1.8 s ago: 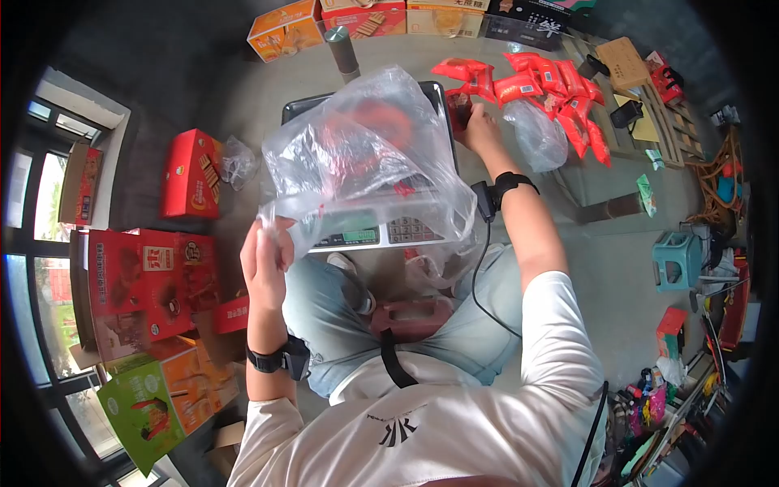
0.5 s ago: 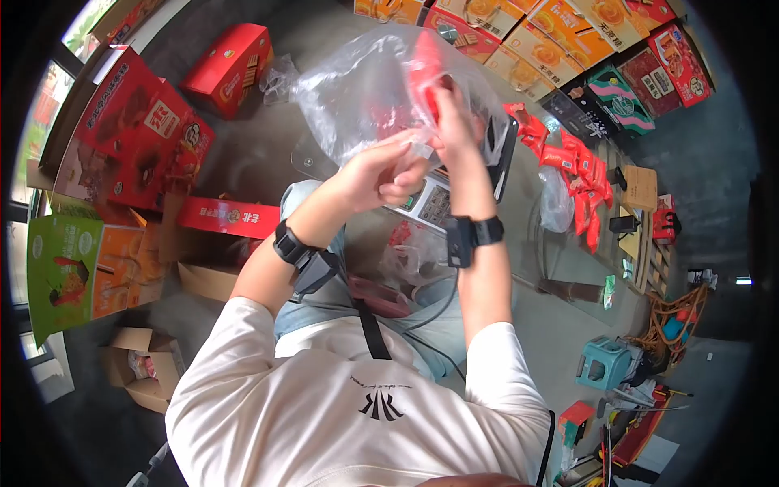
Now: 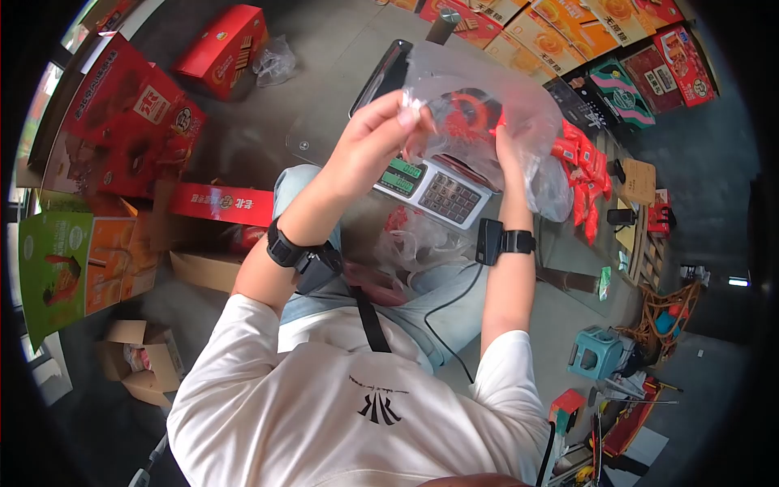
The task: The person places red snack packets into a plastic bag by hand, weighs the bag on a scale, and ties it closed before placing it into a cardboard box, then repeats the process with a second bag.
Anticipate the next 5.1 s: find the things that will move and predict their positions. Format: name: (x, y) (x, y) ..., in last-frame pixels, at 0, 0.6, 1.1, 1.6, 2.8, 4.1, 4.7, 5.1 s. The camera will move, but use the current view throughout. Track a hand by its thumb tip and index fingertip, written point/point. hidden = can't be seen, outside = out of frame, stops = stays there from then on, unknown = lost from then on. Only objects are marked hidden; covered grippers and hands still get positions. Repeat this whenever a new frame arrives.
clear plastic bag: (481, 116) (489, 141) (492, 143) (495, 141) (528, 155) (498, 137) (479, 136) (486, 122)
red snack packet: (590, 223) (590, 223) (590, 223) (590, 223) (594, 215) (448, 146) (466, 140) (471, 151)
left hand: (413, 115)/(428, 125) (386, 71)/(397, 80) (381, 124)/(394, 136) (386, 120)/(400, 133) (425, 110)/(448, 115) (388, 142)/(395, 151) (384, 127)/(387, 134) (386, 124)/(390, 128)
right hand: (509, 118)/(537, 113) (483, 247)/(475, 217) (581, 210)/(590, 208) (572, 205)/(588, 216) (595, 221)/(595, 222) (452, 151)/(477, 135) (563, 140)/(554, 134) (564, 150)/(558, 157)

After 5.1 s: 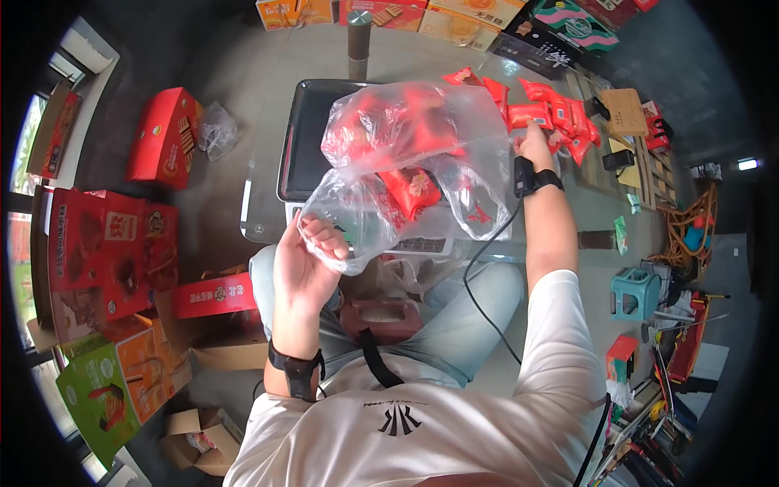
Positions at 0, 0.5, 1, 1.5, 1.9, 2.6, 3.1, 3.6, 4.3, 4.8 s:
clear plastic bag: (411, 158) (405, 149) (393, 180) (382, 205) (381, 222) (395, 186) (393, 218) (398, 188) (399, 138) (374, 232)
red snack packet: (411, 191) (410, 187) (398, 202) hidden hidden hidden hidden hidden hidden hidden
red snack packet bunch: (528, 116) (530, 116) (525, 96) (390, 174) (379, 170) (390, 167) hidden hidden hidden hidden
red snack packet bunch: hidden hidden hidden hidden hidden hidden hidden (543, 124) (541, 121) (604, 140)
left hand: (300, 212)/(302, 223) (296, 212)/(300, 217) (283, 231)/(295, 241) (280, 243)/(296, 247) (297, 235)/(295, 240) (302, 222)/(299, 222) (216, 186)/(231, 179) (225, 183)/(242, 142) (242, 180)/(257, 137) (242, 214)/(258, 199)
right hand: (532, 119)/(528, 128) (514, 122)/(514, 108) (525, 105)/(534, 102) (382, 192)/(388, 178) (373, 202)/(412, 144) (541, 171)/(549, 164) (617, 201)/(596, 196) (527, 143)/(534, 139) (530, 128)/(555, 120) (601, 139)/(592, 39)

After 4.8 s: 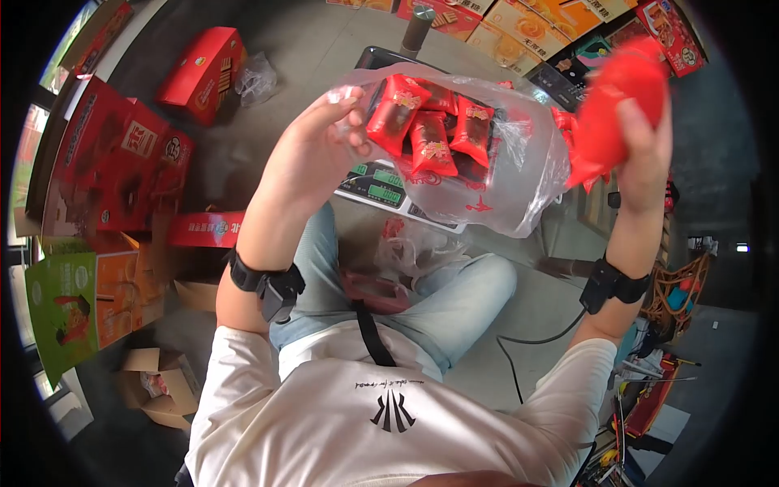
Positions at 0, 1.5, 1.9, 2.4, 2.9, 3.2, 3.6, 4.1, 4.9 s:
clear plastic bag: (450, 146) (487, 129) (464, 120) (458, 138) (429, 157) (438, 126) (467, 91) (472, 79) (455, 121)
red snack packet bunch: hidden (513, 99) (509, 94) (542, 57) (453, 164) (482, 112) hidden hidden hidden
left hand: (344, 99)/(360, 94) (385, 121)/(407, 109) (361, 111)/(378, 103) (340, 128)/(356, 123) (316, 129)/(331, 133) outside/(395, 2) outside outside (342, 53)/(363, 31)
right hand: (617, 102)/(618, 58) (544, 125)/(557, 128) (503, 109)/(523, 109) (541, 74)/(536, 69) (448, 182)/(450, 145) (482, 116)/(508, 87) (544, 103)/(564, 94) (557, 118)/(568, 115) (534, 134)/(537, 139)

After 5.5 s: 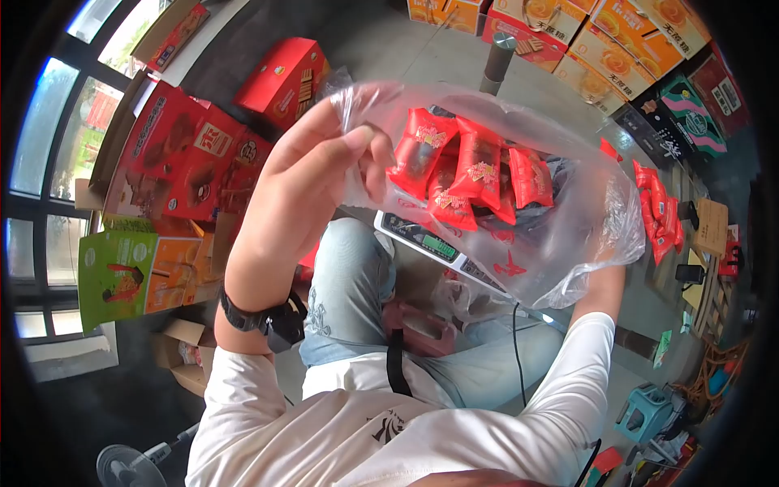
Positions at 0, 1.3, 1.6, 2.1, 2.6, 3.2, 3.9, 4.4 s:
clear plastic bag: (487, 183) (453, 250) (450, 226) (461, 208) (495, 139) (493, 176) (463, 210) (463, 210)
red snack packet bunch: (610, 151) (480, 198) (509, 194) (496, 223) hidden hidden hidden hidden
left hand: (353, 132)/(386, 94) (307, 204)/(336, 171) (331, 180)/(355, 158) (298, 109)/(311, 127) outside (366, 11)/(374, 18) (356, 139)/(349, 112) (337, 215)/(342, 221)
right hand: (595, 178)/(605, 187) (496, 251)/(523, 204) (534, 230)/(579, 200) (623, 280)/(608, 273) (689, 149)/(670, 152) (695, 192)/(683, 182) (580, 298)/(601, 272) (571, 317)/(567, 314)

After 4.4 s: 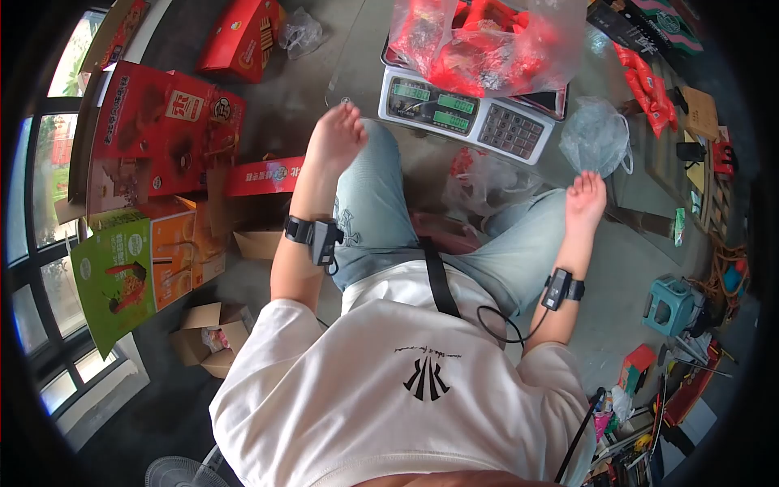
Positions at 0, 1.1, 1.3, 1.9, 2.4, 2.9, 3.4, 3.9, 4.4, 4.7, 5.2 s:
clear plastic bag: (487, 43) (487, 43) (485, 18) (497, 30) (497, 30) (489, 34) (484, 37) stops
left hand: (341, 104)/(348, 108) outside outside outside (516, 63)/(515, 60) (486, 57)/(485, 52) (493, 77)/(496, 67) (493, 68)/(485, 59) (486, 63)/(482, 55) (503, 61)/(493, 52) (490, 58)/(485, 53)
right hand: (597, 176)/(592, 174) outside outside (586, 9)/(566, 11) (513, 72)/(517, 58) (504, 79)/(505, 81) (512, 56)/(508, 52) (504, 70)/(495, 64) (504, 57)/(507, 55) (499, 90)/(499, 76) (498, 74)/(506, 65)

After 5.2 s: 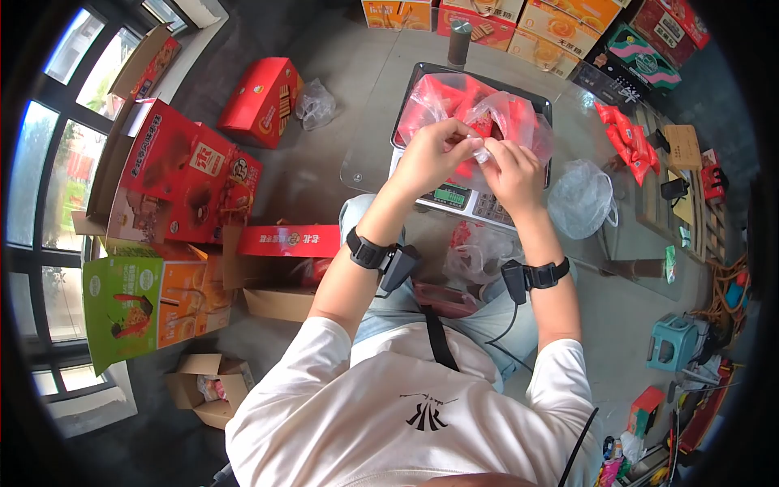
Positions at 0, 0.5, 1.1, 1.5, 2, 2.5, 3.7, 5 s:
clear plastic bag: (472, 119) (478, 121) (475, 120) (484, 114) (473, 119) (495, 100) (483, 122) (439, 133)
left hand: (477, 143)/(474, 139) (440, 98)/(431, 99) (403, 113)/(396, 122) (434, 55)/(432, 59) (451, 157)/(425, 102) (467, 104)/(453, 80) (356, 186)/(356, 185) (358, 158)/(358, 155)
right hand: (484, 156)/(490, 148) (537, 128)/(529, 122) (545, 150)/(537, 158) (559, 96)/(547, 91) (506, 144)/(532, 114) (537, 115)/(543, 113) (574, 240)/(573, 241) (465, 107)/(467, 92)

